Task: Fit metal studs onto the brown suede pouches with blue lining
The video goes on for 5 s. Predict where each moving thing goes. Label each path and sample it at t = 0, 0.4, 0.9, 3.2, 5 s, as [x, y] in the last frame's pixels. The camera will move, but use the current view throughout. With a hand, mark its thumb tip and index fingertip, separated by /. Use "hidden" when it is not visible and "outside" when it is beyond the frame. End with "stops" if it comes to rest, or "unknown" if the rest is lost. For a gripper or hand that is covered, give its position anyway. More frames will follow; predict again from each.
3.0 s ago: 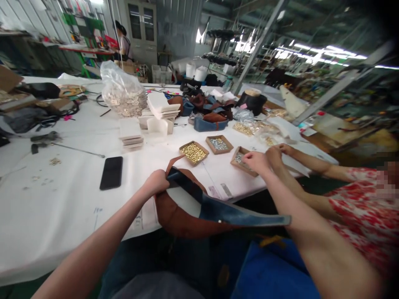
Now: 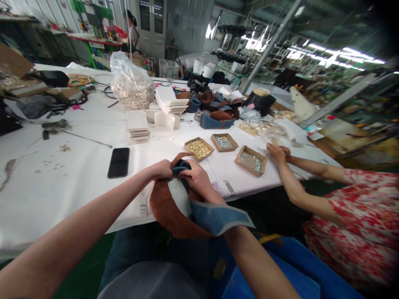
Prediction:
brown suede pouch with blue lining: [183, 203] [182, 197] [182, 203] [197, 246] hidden
left hand: [175, 177]/[170, 175] [175, 177]/[171, 175] [176, 175]/[170, 174] [174, 226]/[193, 201] [210, 151]/[206, 149]
right hand: [181, 175]/[178, 178] [179, 170]/[177, 172] [177, 178]/[174, 177] [197, 203]/[193, 197] unknown

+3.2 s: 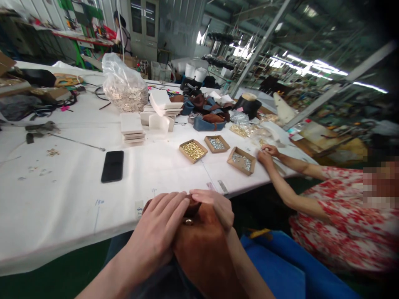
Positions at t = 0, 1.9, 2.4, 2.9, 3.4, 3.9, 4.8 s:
brown suede pouch with blue lining: [198, 245] hidden hidden [283, 248] [233, 239] [221, 246] [216, 255]
gold metal stud: hidden hidden hidden [220, 165] [227, 210] [218, 214] [219, 220]
left hand: [175, 227]/[194, 201] [205, 153]/[201, 151] [208, 146]/[205, 146] [225, 164]/[219, 162] [233, 218]/[225, 210] [224, 222]/[218, 214] [222, 224]/[215, 225]

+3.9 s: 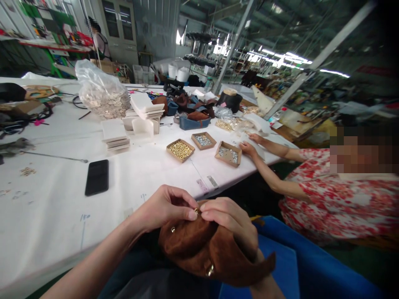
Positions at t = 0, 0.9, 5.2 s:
brown suede pouch with blue lining: [199, 243] [196, 253] hidden
left hand: [201, 219]/[198, 211] [199, 221]/[195, 222] unknown
right hand: [214, 216]/[206, 218] [209, 224]/[201, 225] unknown

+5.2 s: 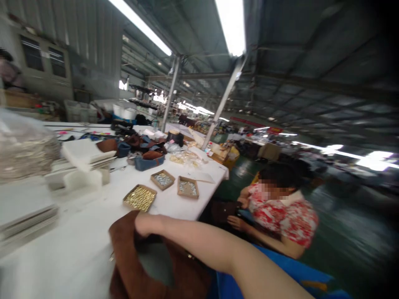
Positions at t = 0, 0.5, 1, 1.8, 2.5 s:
brown suede pouch with blue lining: hidden [161, 276] [148, 290] outside [148, 288]

